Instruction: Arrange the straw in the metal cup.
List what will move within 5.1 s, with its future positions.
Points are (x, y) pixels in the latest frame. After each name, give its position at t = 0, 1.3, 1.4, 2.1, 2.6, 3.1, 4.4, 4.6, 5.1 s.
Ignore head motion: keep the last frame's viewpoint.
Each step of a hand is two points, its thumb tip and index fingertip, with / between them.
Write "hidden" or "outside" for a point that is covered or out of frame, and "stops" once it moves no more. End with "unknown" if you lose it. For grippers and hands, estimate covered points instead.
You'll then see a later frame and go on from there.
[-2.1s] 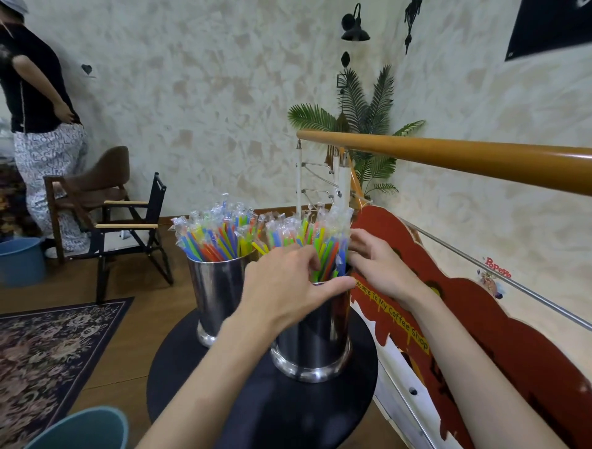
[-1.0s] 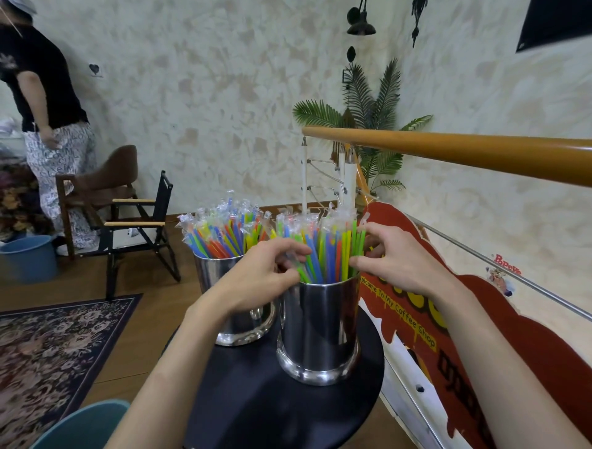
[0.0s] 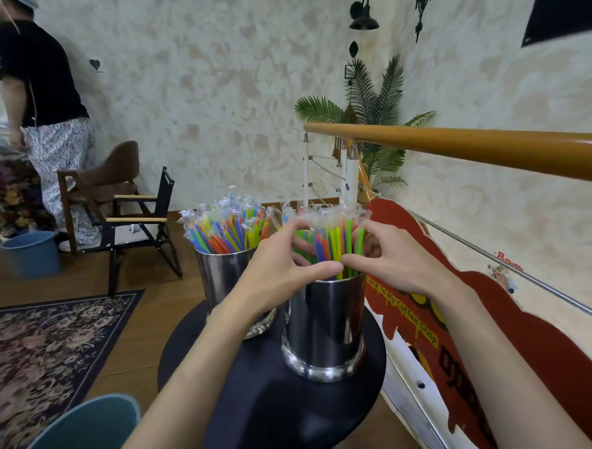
bunch of colorful wrapped straws: (329, 242) (327, 238) (327, 238) (324, 238) (325, 238) (325, 239) (324, 230) (322, 239) (320, 235)
left hand: (342, 266)/(319, 227) (338, 262)/(320, 222) (353, 260)/(321, 221) (314, 230)/(317, 230) (310, 235)/(316, 216) (320, 240)/(307, 232) (333, 238)/(303, 218) (312, 237)/(298, 224) (319, 227)/(309, 229)
right hand: (340, 256)/(342, 241) (330, 264)/(338, 237) (329, 265)/(342, 255) (333, 237)/(337, 236) (337, 245)/(342, 227) (339, 246)/(344, 229) (317, 267)/(315, 263) (339, 250)/(342, 246) (319, 251)/(324, 241)

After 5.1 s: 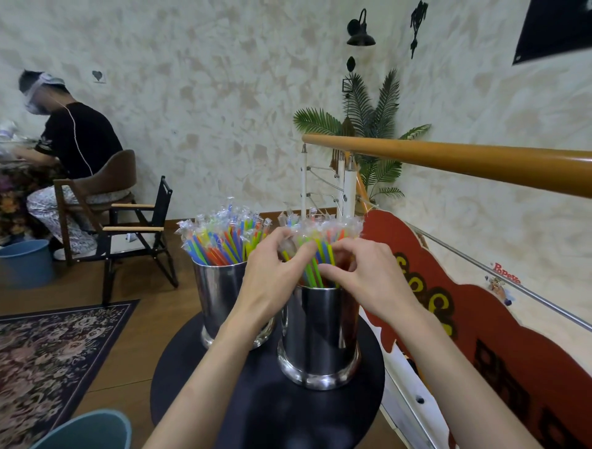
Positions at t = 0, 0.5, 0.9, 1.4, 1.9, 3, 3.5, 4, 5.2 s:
left hand: (317, 240)/(307, 241) (319, 247)/(303, 233) (313, 244)/(308, 224) (315, 262)/(305, 229) (316, 260)/(296, 217) (322, 257)/(299, 222) (321, 264)/(292, 215) (334, 290)/(296, 266) (323, 240)/(321, 235)
right hand: (317, 264)/(322, 253) (334, 250)/(329, 254) (336, 246)/(337, 238) (338, 250)/(332, 237) (331, 255)/(326, 242) (335, 272)/(356, 258) (333, 297)/(354, 281) (332, 296)/(354, 275) (325, 248)/(339, 242)

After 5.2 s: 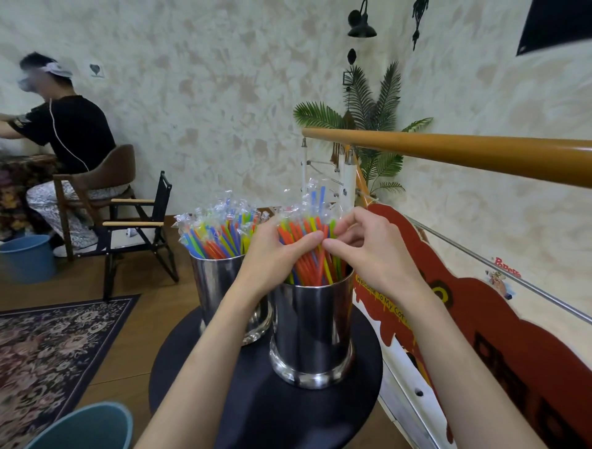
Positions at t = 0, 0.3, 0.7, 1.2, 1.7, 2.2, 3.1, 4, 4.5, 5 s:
orange wrapped straw: hidden hidden hidden hidden hidden hidden hidden (349, 178) (364, 156) (309, 221)
left hand: (321, 233)/(318, 228) (319, 239)/(316, 231) (320, 242)/(308, 227) (313, 245)/(311, 230) (322, 250)/(313, 226) (319, 245)/(312, 230) (308, 252)/(311, 238) (307, 243)/(299, 228) (314, 245)/(290, 210) (313, 217)/(294, 194)
right hand: (323, 240)/(336, 235) (328, 237)/(331, 230) (337, 243)/(342, 239) (319, 251)/(329, 234) (321, 251)/(344, 237) (320, 264)/(329, 257) (320, 260)/(323, 259) (350, 189)/(340, 164) (335, 179)/(329, 199) (294, 248)/(306, 249)

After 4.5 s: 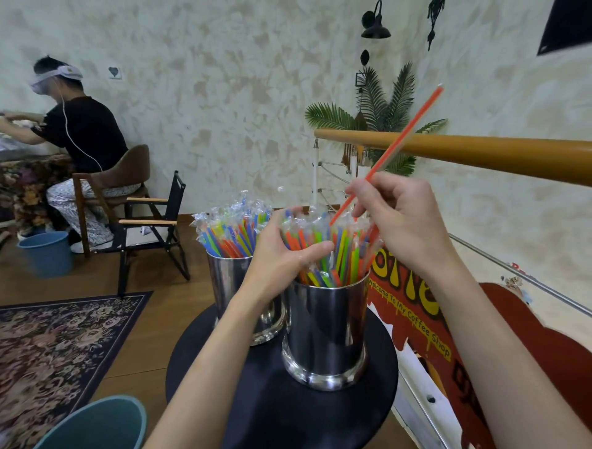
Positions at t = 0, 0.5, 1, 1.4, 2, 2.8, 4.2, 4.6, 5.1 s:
bunch of colorful wrapped straws: (328, 249) (321, 252) (328, 250) (323, 255) (344, 246) (337, 250) stops
orange wrapped straw: (385, 157) (327, 222) (314, 236) hidden hidden hidden hidden hidden hidden
left hand: (332, 246)/(307, 211) (332, 218)/(312, 195) (319, 245)/(310, 237) (330, 232)/(314, 195) (367, 270)/(342, 213) (315, 249)/(318, 246) (346, 250)/(332, 254) (337, 246)/(325, 250) (329, 243)/(327, 244)
right hand: (355, 180)/(349, 200) (312, 248)/(323, 250) (343, 201)/(338, 183) (325, 220)/(310, 214) (380, 253)/(370, 227) (363, 267)/(359, 234) (346, 253)/(355, 247) (346, 254)/(355, 243) (347, 263)/(367, 225)

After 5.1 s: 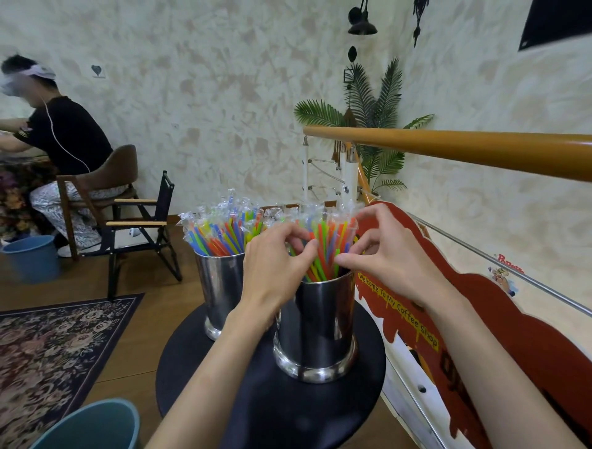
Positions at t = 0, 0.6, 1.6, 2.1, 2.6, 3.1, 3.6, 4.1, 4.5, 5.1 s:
bunch of colorful wrapped straws: (322, 243) (316, 249) (316, 249) (306, 251) (325, 246) (321, 237) stops
orange wrapped straw: hidden (325, 233) (376, 158) (305, 246) hidden hidden hidden hidden hidden hidden
left hand: (315, 238)/(312, 240) (318, 187)/(317, 190) (293, 185)/(291, 198) (313, 198)/(312, 196) (328, 243)/(320, 242) (361, 275)/(320, 267) (327, 256)/(303, 253) (307, 250)/(292, 255) (324, 288)/(313, 268) (323, 262)/(308, 265)
right hand: (332, 258)/(351, 220) (342, 216)/(355, 195) (364, 157)/(354, 157) (302, 238)/(314, 249) (357, 256)/(348, 224) (348, 251)/(337, 235) (336, 255)/(337, 233) (333, 255)/(351, 267) (328, 251)/(355, 268) (338, 249)/(365, 244)

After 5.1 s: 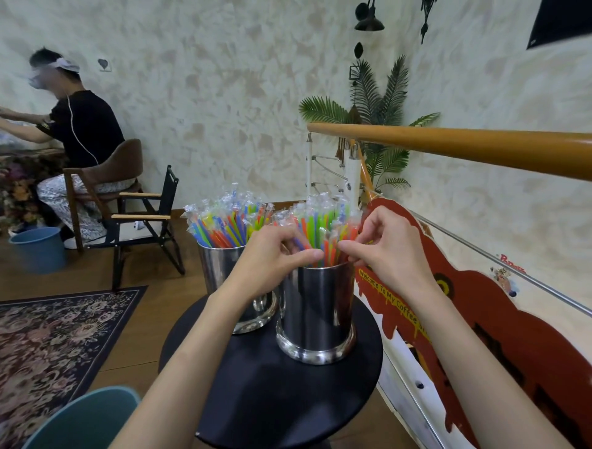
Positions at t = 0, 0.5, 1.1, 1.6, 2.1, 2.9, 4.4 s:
bunch of colorful wrapped straws: (321, 231) (319, 229) (318, 232) (316, 234) (319, 233) (310, 238) (322, 231)
orange wrapped straw: hidden hidden (330, 246) (322, 242) (339, 187) (307, 183) hidden
left hand: (323, 255)/(308, 258) (333, 249)/(323, 247) (326, 231)/(315, 238) (313, 228)/(282, 242) (310, 233)/(287, 247) (299, 205)/(293, 187) (339, 264)/(314, 196)
right hand: (338, 243)/(364, 238) (328, 266)/(340, 255) (325, 240)/(332, 236) (326, 226)/(312, 221) (351, 173)/(349, 152) (301, 218)/(307, 238) (335, 255)/(346, 214)

